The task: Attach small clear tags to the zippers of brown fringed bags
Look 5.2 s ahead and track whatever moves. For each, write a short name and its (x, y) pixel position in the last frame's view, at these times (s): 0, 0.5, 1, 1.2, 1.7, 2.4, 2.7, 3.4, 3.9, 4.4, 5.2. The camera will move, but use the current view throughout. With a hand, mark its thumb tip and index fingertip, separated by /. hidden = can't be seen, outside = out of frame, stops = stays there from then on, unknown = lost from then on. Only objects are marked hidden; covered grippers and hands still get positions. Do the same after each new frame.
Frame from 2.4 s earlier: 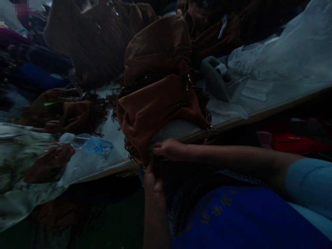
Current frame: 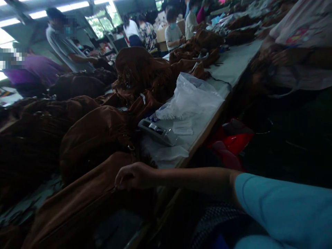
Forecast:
brown fringed bag: (86, 204) (96, 198) (97, 198) (99, 197) (99, 197) (96, 197) (93, 198) (96, 195) (97, 194) (100, 192) (99, 192)
small clear plastic tag: hidden hidden hidden (157, 172) (155, 168) (131, 244) (128, 231) (133, 237) (134, 233) (139, 235) (137, 234)
right hand: (120, 191)/(117, 188) (122, 227)/(119, 220) (137, 220)/(136, 215) (152, 173)/(153, 173) (156, 162)/(156, 163) (136, 234)/(140, 235) (126, 224)/(135, 221) (126, 230)/(135, 227) (121, 229)/(128, 231) (128, 225)/(136, 223) (135, 225)/(129, 225)

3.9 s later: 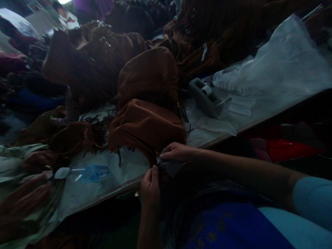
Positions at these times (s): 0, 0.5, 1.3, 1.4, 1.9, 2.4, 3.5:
small clear plastic tag: (169, 165) (171, 168) (170, 167) (169, 167) (167, 166) (165, 169) (158, 175)
left hand: (158, 165)/(162, 166) (160, 157)/(161, 155) (162, 156)/(162, 155) (163, 157)/(162, 155) (162, 156)/(163, 155) (160, 157)/(160, 158) (156, 169)/(153, 166)
right hand: (160, 158)/(164, 162) (164, 159)/(171, 160) (170, 161)/(165, 159) (168, 161)/(163, 159) (169, 165)/(166, 162) (162, 157)/(166, 161) (156, 165)/(158, 167)

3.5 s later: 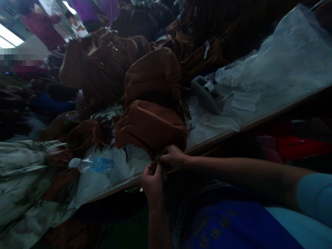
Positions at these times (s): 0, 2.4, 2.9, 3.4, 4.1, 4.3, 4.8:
small clear plastic tag: (162, 168) hidden hidden (160, 158) (162, 165) (162, 163) (163, 169)
piece of clear tape: hidden (224, 94) (226, 91) (234, 104) (160, 155) (161, 156) hidden
right hand: (160, 159)/(161, 161) (225, 85)/(225, 94) (232, 91)/(233, 94) (231, 107)/(233, 110) (164, 158)/(165, 160) stops

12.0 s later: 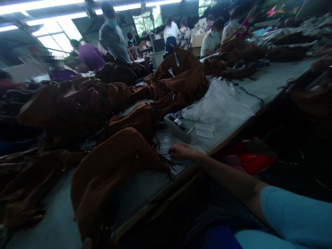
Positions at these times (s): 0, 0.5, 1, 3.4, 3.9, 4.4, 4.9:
small clear plastic tag: hidden hidden hidden (198, 131) (199, 130) (157, 191) (137, 216)
right hand: (172, 157)/(169, 154) (170, 142)/(167, 142) (164, 148)/(162, 148) (200, 134)/(202, 134) (202, 130)/(203, 132) (155, 189)/(157, 189) (132, 216)/(133, 219)

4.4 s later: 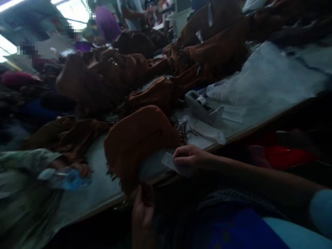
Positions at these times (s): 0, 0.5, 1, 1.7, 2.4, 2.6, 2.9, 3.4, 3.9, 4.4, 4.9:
small clear plastic tag: (175, 164) (155, 181) (158, 184) (163, 191) (160, 198) (160, 200) (157, 200) (151, 211) (148, 217) stops
right hand: (175, 162)/(175, 163) (150, 180)/(151, 182) (150, 180)/(153, 183) (154, 188)/(156, 188) (148, 198)/(155, 192) (148, 199)/(156, 193) (144, 190)/(151, 190) (136, 198)/(139, 199) (140, 197)/(140, 197) stops

